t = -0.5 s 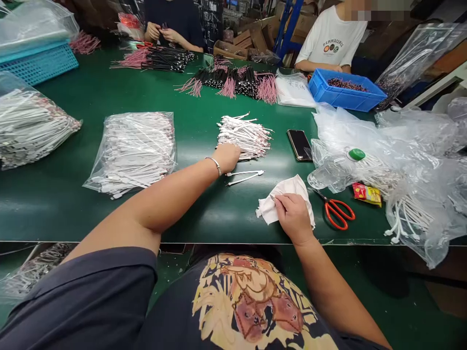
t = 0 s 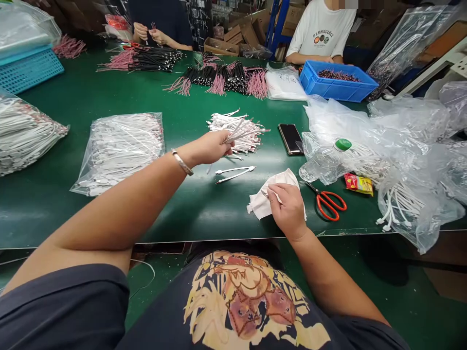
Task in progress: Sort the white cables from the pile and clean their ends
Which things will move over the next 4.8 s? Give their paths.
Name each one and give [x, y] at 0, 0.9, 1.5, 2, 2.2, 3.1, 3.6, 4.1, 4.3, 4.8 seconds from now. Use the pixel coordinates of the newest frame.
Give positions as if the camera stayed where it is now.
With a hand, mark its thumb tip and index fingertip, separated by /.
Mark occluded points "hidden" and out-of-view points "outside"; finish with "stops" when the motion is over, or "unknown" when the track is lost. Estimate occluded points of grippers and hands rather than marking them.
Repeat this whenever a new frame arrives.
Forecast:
bunch of white cables: [233, 136] [228, 169] [221, 167] [219, 162] [225, 176] [221, 176] [221, 177] [217, 183] [215, 183] [218, 191]
left hand: [232, 149]/[234, 150] [235, 162]/[238, 164] [230, 156]/[229, 159] [231, 155]/[244, 157] [234, 172]/[248, 173] [219, 162]/[225, 160] [219, 164]/[224, 169] [225, 167]/[233, 172] [224, 168]/[231, 175] [238, 183]/[228, 195]
right hand: [270, 193]/[267, 185] [239, 175]/[246, 146] [242, 164]/[222, 169] [239, 166]/[221, 178] [217, 201]/[211, 202] [221, 180]/[219, 185] [222, 180]/[220, 186] [215, 189]/[213, 200] [214, 196]/[212, 210] [231, 174]/[230, 178]

